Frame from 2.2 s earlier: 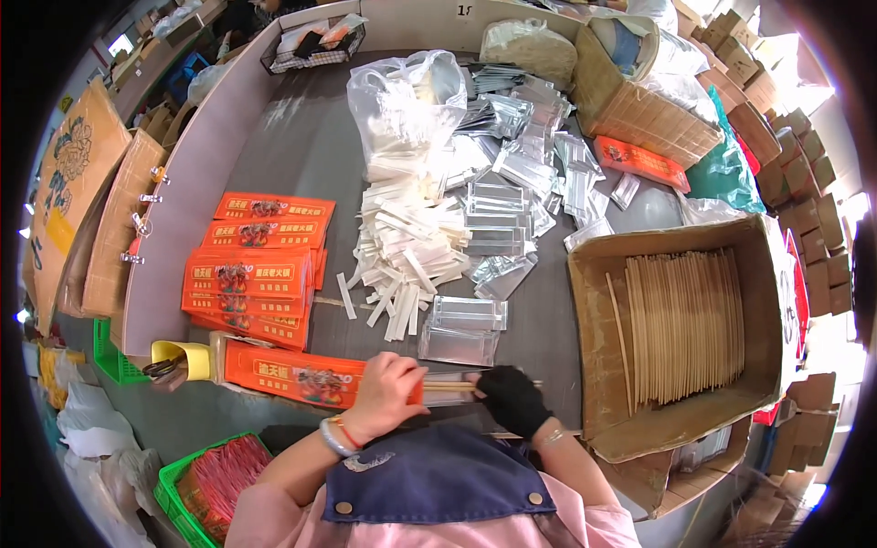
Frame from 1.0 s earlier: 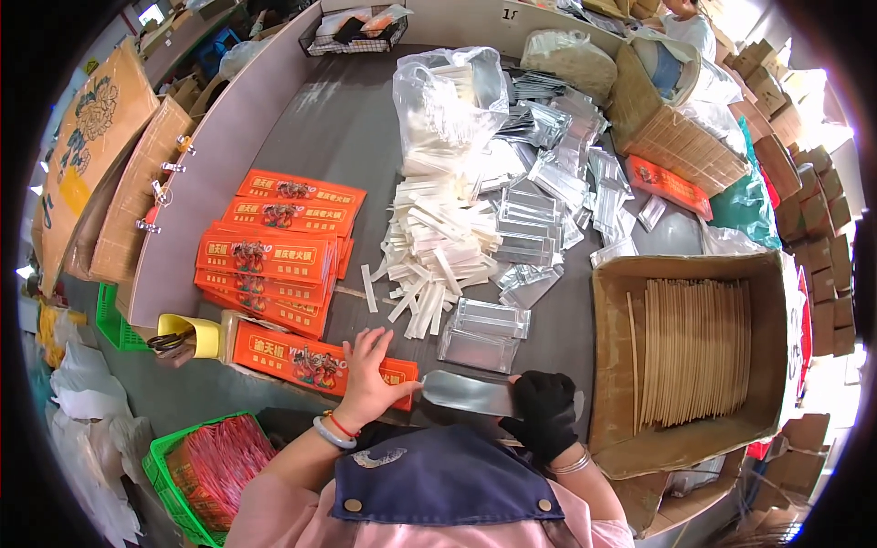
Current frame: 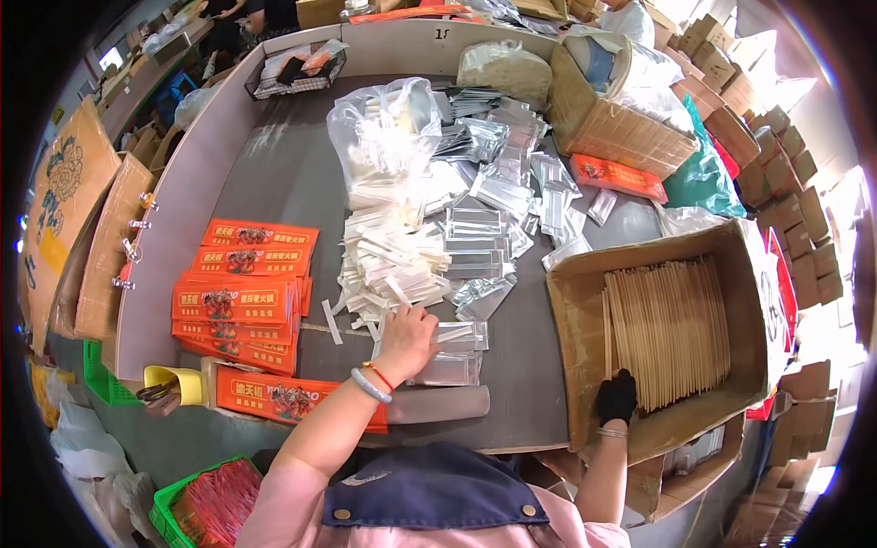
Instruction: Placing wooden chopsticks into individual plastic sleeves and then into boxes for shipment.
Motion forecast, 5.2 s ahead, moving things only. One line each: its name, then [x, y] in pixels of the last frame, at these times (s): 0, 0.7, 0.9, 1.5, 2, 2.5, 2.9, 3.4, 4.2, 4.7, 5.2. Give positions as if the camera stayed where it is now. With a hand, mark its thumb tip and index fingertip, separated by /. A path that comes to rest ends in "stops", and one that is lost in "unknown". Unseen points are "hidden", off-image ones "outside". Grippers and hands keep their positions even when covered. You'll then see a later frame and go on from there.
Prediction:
metal guide scoop: [438, 404] [438, 404] [438, 404] [450, 375] [445, 409] [453, 398] [453, 398] [453, 398] [453, 398] [453, 398] [454, 389]
orange printed sleeve: [299, 401] [302, 401] [315, 402] [280, 348] [229, 330] stops
pair of wooden chopsticks: [610, 336] [464, 407] [437, 400] hidden hidden hidden hidden hidden hidden hidden hidden
pair of wooden chopsticks: hidden hidden hidden hidden hidden hidden hidden [605, 330] [565, 326] [452, 399] hidden
white toothpick packet: hidden hidden hidden hidden hidden hidden [413, 327] [443, 337] [452, 370] hidden hidden
silver wipe packet: hidden hidden hidden hidden [452, 332] [452, 332] [452, 332] [456, 330] [454, 366] [443, 397] hidden
left hand: [435, 347]/[433, 329] [397, 429]/[394, 388] [408, 430]/[411, 386] [352, 372]/[360, 363] [391, 409]/[353, 360] [409, 354]/[393, 344] [397, 338]/[391, 338] [428, 335]/[421, 326] [433, 379]/[436, 370] [406, 428]/[409, 384] [417, 411]/[430, 379]
right hand: [608, 382]/[615, 377] [511, 409]/[504, 395] [474, 403]/[473, 393] [469, 413]/[484, 377] [469, 428]/[480, 390] [536, 376]/[556, 354] [614, 379]/[622, 376] [605, 382]/[615, 381] [598, 373]/[602, 364] [496, 404]/[493, 393] [438, 413]/[446, 380]

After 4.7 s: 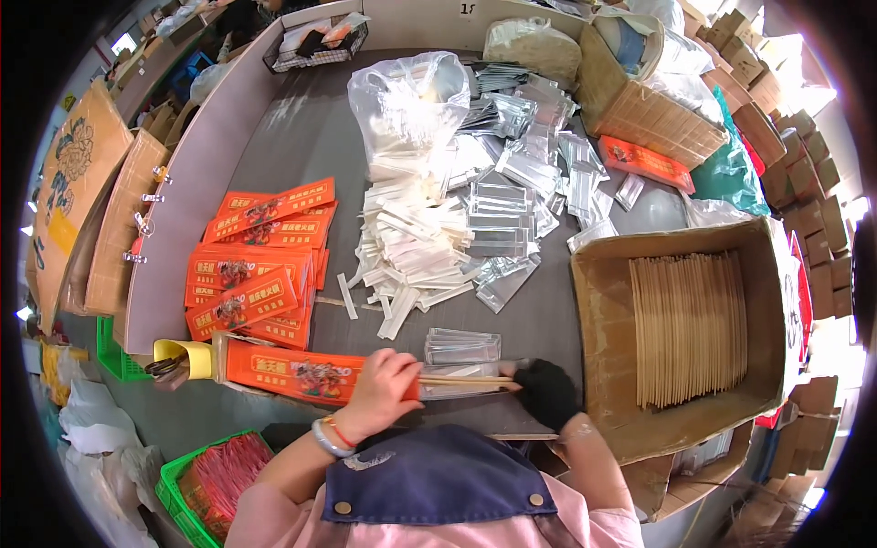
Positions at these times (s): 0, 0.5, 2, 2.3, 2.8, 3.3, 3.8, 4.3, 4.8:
metal guide scoop: [469, 384] [468, 371] [455, 391] [455, 391] [455, 391] [455, 391] [455, 391] [470, 357] [440, 397]
orange printed sleeve: [321, 377] [327, 375] [248, 274] [248, 274] [248, 274] [248, 274] [248, 274] hidden hidden
orange printed sleeve: hidden hidden [306, 380] [306, 380] [306, 380] [314, 377] [327, 380] [263, 304] [246, 322]
pair of wooden chopsticks: hidden hidden hidden hidden [613, 315] [486, 365] [462, 379] hidden hidden
white toothpick packet: hidden hidden [401, 303] [440, 318] [459, 330] [449, 394] hidden hidden hidden
silver wipe packet: hidden hidden [469, 323] [469, 323] [467, 329] [445, 389] hidden hidden hidden
left hand: [417, 409]/[423, 364] [429, 392]/[444, 360] [397, 316]/[389, 313] [433, 325]/[432, 318] [444, 340]/[443, 331] [416, 402]/[414, 374] [419, 406]/[424, 362] [339, 328]/[345, 312] [403, 392]/[365, 339]
right hand: [510, 388]/[507, 376] [450, 395]/[460, 361] [533, 328]/[551, 309] [621, 362]/[633, 362] [618, 368]/[626, 366] [557, 388]/[554, 373] [479, 389]/[486, 372] [489, 392]/[505, 358] [462, 418]/[467, 377]

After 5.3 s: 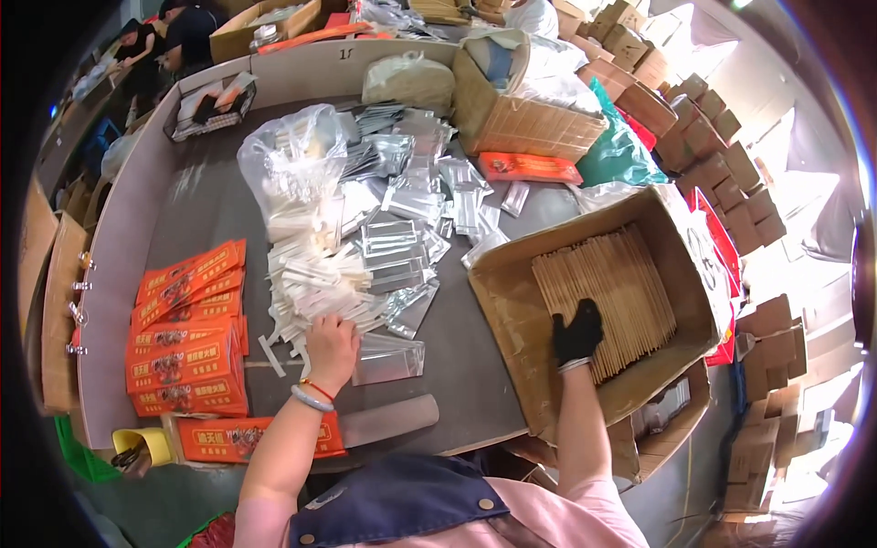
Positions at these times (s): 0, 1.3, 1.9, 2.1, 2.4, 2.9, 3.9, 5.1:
metal guide scoop: [391, 419] [391, 419] [391, 419] [391, 419] [385, 408] [393, 400] [399, 415] [393, 420]
orange printed sleeve: [255, 438] [255, 438] [269, 441] [271, 438] [275, 436] [189, 396] stops
pair of wooden chopsticks: hidden [508, 329] [413, 414] [401, 406] hidden hidden hidden hidden
left hand: [358, 341]/[354, 329] [376, 382]/[367, 373] [361, 453]/[349, 413] [364, 445]/[353, 404] [361, 431]/[366, 401] [330, 424]/[300, 392] [360, 437]/[314, 393] [331, 369]/[321, 363]
right hand: [550, 316]/[579, 301] [525, 372]/[531, 368] [423, 423]/[414, 408] [425, 403]/[422, 391] [381, 427]/[382, 393] [426, 421]/[434, 382] [428, 434]/[433, 394] [502, 373]/[518, 353]

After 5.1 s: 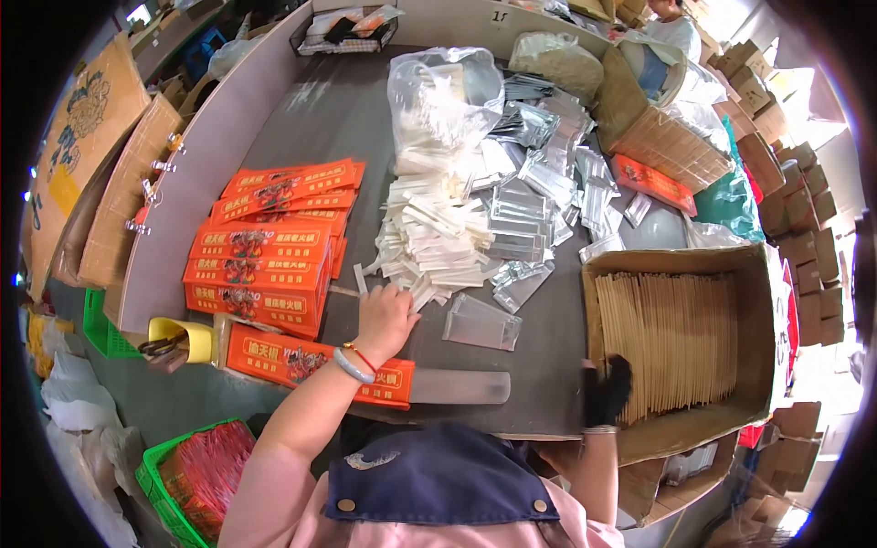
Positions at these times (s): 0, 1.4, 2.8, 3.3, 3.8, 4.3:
metal guide scoop: [460, 386] [460, 386] [446, 383] [481, 383] stops
orange printed sleeve: [315, 367] [340, 367] [271, 241] stops
silver wipe packet: hidden hidden [487, 321] [487, 321] [489, 325] [472, 383]
left hand: [416, 318]/[409, 309] [433, 399]/[444, 356] [412, 377]/[393, 328] [456, 303]/[454, 299] [470, 328]/[467, 317] [427, 404]/[433, 361]
right hand: [574, 373]/[595, 359] [470, 389]/[479, 373] [437, 401]/[448, 361] [602, 387]/[615, 381] [621, 371]/[626, 366] [546, 398]/[541, 380]

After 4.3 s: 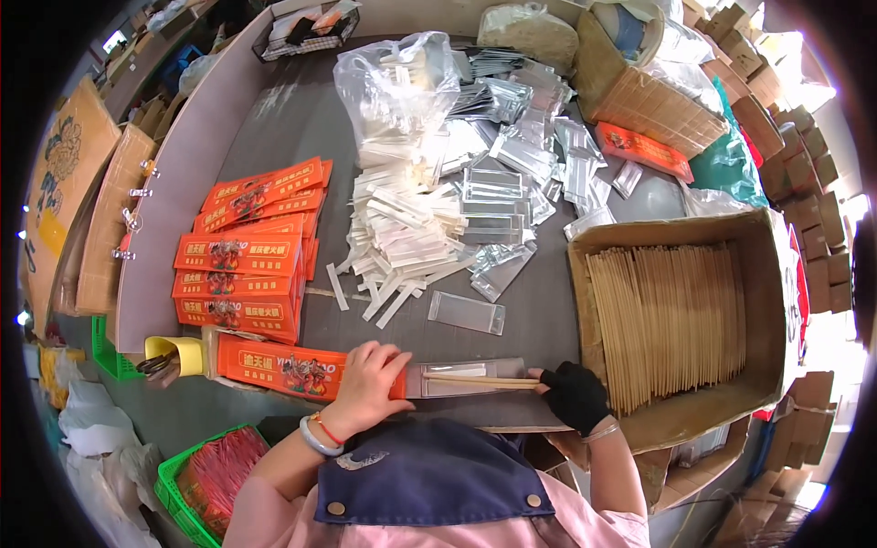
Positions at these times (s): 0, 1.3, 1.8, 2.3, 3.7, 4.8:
metal guide scoop: [469, 378] [448, 387] [448, 382] [448, 382] [460, 355] [447, 384]
orange printed sleeve: [312, 373] [250, 272] stops
left hand: [413, 402]/[414, 358] [396, 382]/[358, 330] [398, 314]/[392, 311] [449, 328]/[450, 313] [374, 366]/[352, 316] [397, 385]/[370, 368]
right hand: [541, 387]/[534, 369] [465, 412]/[485, 370] [586, 355]/[603, 347] [612, 367]/[621, 360] [489, 387]/[510, 347] [483, 410]/[495, 369]

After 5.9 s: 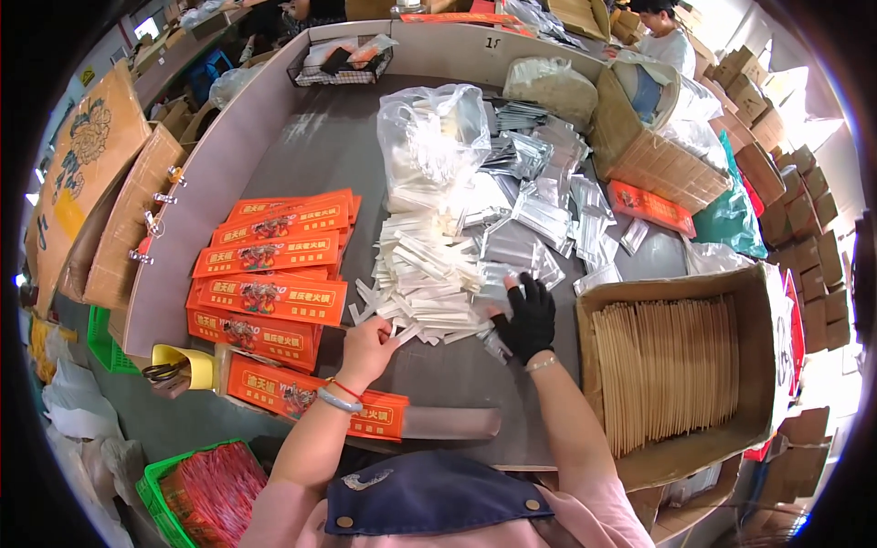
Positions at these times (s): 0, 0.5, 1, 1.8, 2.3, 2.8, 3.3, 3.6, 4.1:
metal guide scoop: [452, 423] [452, 423] [452, 423] [452, 423] [452, 423] [451, 415] [481, 374] [493, 378] [487, 382]
orange printed sleeve: [314, 399] [314, 399] [314, 399] [326, 400] [340, 405] [332, 402] [286, 214] stops
bunch of silver packets: [510, 281] [497, 331] stops
pile of white toothpick packets: [426, 277] [426, 277] [426, 277] [426, 277] [426, 277] [426, 277] [422, 281] [423, 264] [421, 247]
clear plastic bag of packets: [433, 137] [433, 137] [433, 137] [433, 137] [433, 137] [433, 137] [433, 137] [442, 127] [443, 107]
left hand: [396, 341]/[388, 335] [404, 338]/[401, 336] [488, 297]/[488, 289] [424, 435]/[426, 406] [426, 433]/[435, 394] [420, 424]/[434, 410] [424, 319]/[421, 247] [435, 288]/[438, 223] [411, 391]/[403, 353]
right hand: [491, 311]/[508, 279] [599, 392]/[614, 384] [602, 409]/[611, 405] [525, 429]/[521, 416] [474, 421]/[481, 410] [442, 433]/[457, 401] [488, 412]/[514, 388] [497, 416]/[521, 398] [503, 421]/[521, 389]

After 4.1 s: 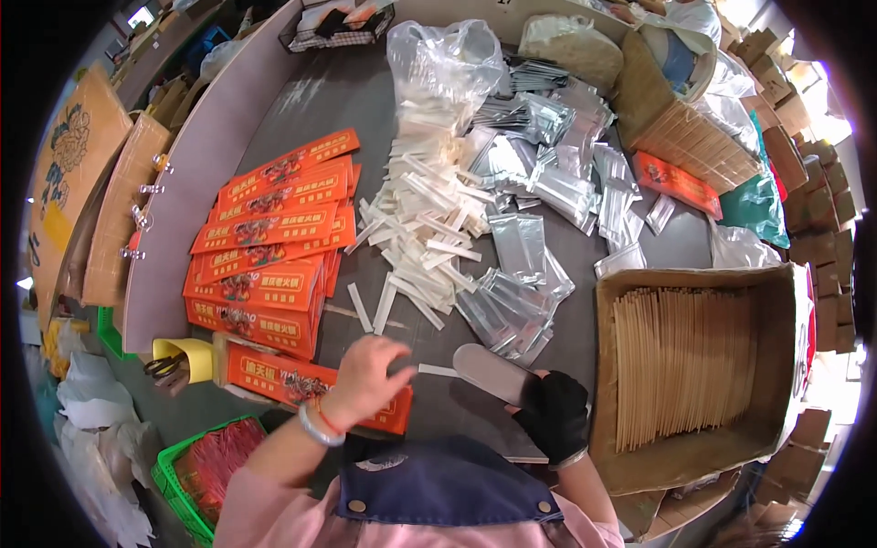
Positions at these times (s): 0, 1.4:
metal guide scoop: [495, 374] [458, 410]
white toothpick packet: [438, 370] [471, 319]
left hand: [413, 380]/[404, 340] [458, 333]/[458, 323]
right hand: [510, 412]/[531, 379] [610, 399]/[619, 398]

